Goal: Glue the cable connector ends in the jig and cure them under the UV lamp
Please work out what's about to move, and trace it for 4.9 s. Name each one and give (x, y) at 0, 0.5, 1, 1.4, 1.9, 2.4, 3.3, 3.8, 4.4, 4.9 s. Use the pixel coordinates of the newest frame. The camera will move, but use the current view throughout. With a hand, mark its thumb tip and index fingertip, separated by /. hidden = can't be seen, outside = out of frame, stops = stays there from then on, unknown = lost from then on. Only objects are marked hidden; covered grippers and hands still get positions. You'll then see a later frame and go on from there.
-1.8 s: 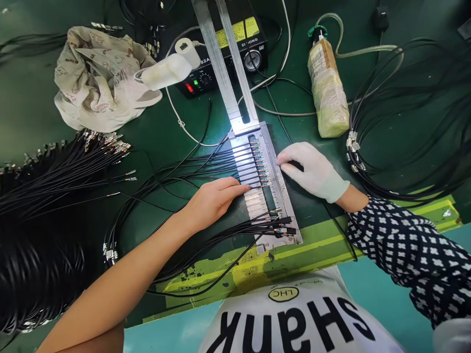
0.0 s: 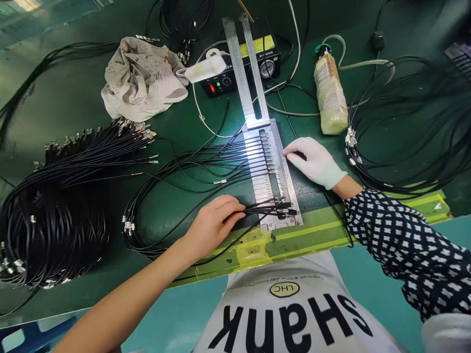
black cable with connector: (180, 245) (180, 250) (176, 226) (192, 215) (197, 205) (199, 203) hidden hidden hidden hidden
black cable with connector: hidden hidden hidden hidden hidden hidden (195, 214) (199, 205) hidden hidden
black cable with connector: hidden hidden hidden hidden hidden hidden hidden hidden (197, 222) (196, 212)
left hand: (242, 213)/(246, 209) (243, 237)/(247, 232) (230, 202)/(232, 202) (251, 194)/(256, 190) (252, 180)/(254, 180) (246, 185)/(259, 179) (255, 189)/(262, 185) (256, 186)/(264, 185) (255, 201)/(259, 196) (251, 195)/(263, 186)

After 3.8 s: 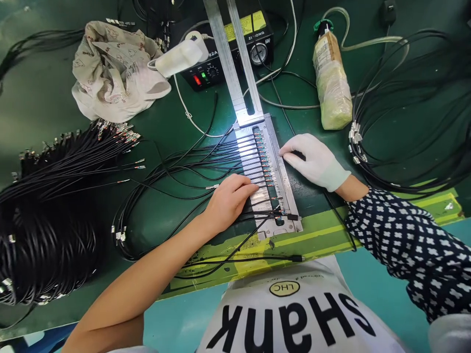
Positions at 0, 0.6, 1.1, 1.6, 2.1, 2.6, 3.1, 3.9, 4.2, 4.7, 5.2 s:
black cable with connector: hidden (186, 239) (185, 228) (187, 221) (183, 233) (179, 244) hidden hidden hidden hidden hidden
black cable with connector: hidden hidden hidden hidden hidden hidden (176, 250) (183, 232) (182, 238) hidden hidden
black cable with connector: hidden hidden hidden hidden hidden hidden hidden hidden hidden (185, 261) (193, 268)
left hand: (251, 193)/(260, 191) (250, 209)/(255, 204) (246, 203)/(258, 193) (250, 200)/(259, 192) (246, 206)/(256, 194) (257, 209)/(261, 202) (243, 210)/(250, 208) (243, 207)/(259, 201) (238, 211)/(255, 201) (246, 217)/(251, 215) (266, 258)/(269, 253)

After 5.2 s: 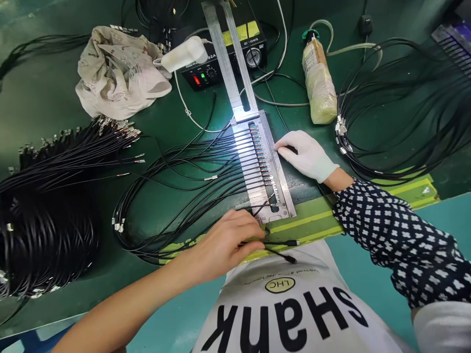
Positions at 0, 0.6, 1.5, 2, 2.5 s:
black cable with connector: (193, 243) (189, 223) (189, 224) hidden hidden
black cable with connector: hidden hidden hidden (183, 247) (188, 229)
left hand: (261, 237)/(264, 232) (241, 199)/(251, 195) (241, 203)/(254, 192) (250, 215)/(249, 214) (239, 203)/(252, 197)

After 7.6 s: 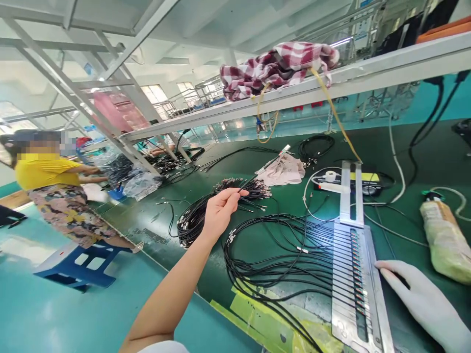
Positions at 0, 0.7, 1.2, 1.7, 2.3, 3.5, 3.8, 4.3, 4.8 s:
black cable with connector: (235, 194) (311, 252) (298, 218) (300, 215) (306, 266) (306, 254) (309, 254) (312, 255) (305, 256)
left hand: (238, 195)/(245, 191) (306, 260)/(308, 256) (298, 222)/(297, 221) (307, 212)/(302, 214) (313, 274)/(306, 272) (342, 292)/(345, 297) (344, 289)/(346, 292) (356, 302)/(358, 307) (335, 289)/(350, 288)
right hand: (387, 273)/(380, 268) (337, 263)/(322, 261) (342, 215)/(338, 191) (381, 294)/(382, 277) (378, 285)/(377, 264) (386, 270)/(380, 256) stops

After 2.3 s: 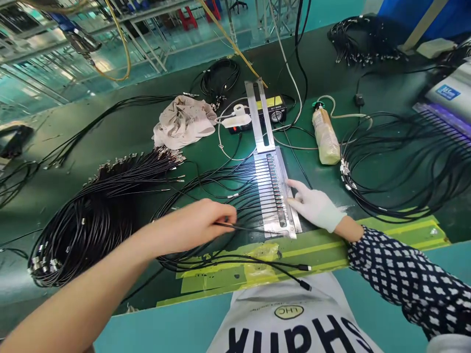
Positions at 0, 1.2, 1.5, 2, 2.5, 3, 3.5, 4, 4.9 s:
black cable with connector: (224, 225) (228, 209) (232, 207) (234, 207) (229, 210) (229, 210) (227, 210) hidden hidden
black cable with connector: hidden hidden hidden hidden (235, 269) (235, 269) (235, 269) (238, 271) (224, 242)
left hand: (232, 228)/(227, 229) (265, 221)/(269, 223) (267, 218)/(269, 219) (276, 222)/(278, 224) (262, 220)/(272, 213) (262, 218)/(273, 211) (253, 222)/(268, 214) (270, 250)/(272, 247) (263, 222)/(267, 219)
right hand: (290, 198)/(288, 181) (294, 183)/(289, 174) stops

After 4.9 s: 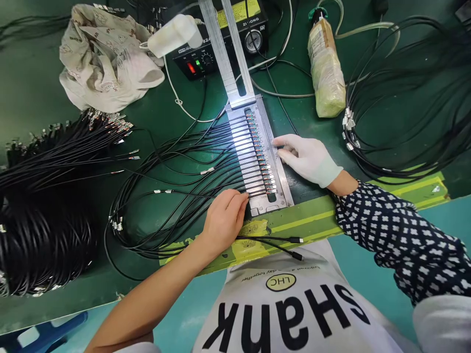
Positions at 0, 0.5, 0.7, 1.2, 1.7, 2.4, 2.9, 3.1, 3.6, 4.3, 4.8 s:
tape-wrapped syringe sleeve: (326, 69) (326, 69) (326, 69) (326, 69) (326, 69) (321, 88) (305, 158) (310, 185) (278, 215) (311, 40) (340, 25)
glue syringe with green cap: (317, 15) (317, 15) (317, 15) (317, 15) (317, 15) (318, 23) outside (437, 96) (400, 107) outside (336, 94)
left hand: (246, 202)/(250, 198) (244, 204)/(255, 197) (247, 206)/(258, 196) (236, 208)/(253, 197) (262, 224)/(260, 222) (263, 216)/(263, 217) (295, 242)/(257, 158) (307, 270)/(299, 197) (262, 269)/(289, 234) (336, 9)/(321, 7) (235, 113)/(228, 105)
right hand: (281, 151)/(273, 144) (279, 152)/(272, 145) (279, 151)/(272, 145) (280, 152)/(272, 145) (265, 147)/(261, 131) (305, 32)/(329, 14) unknown

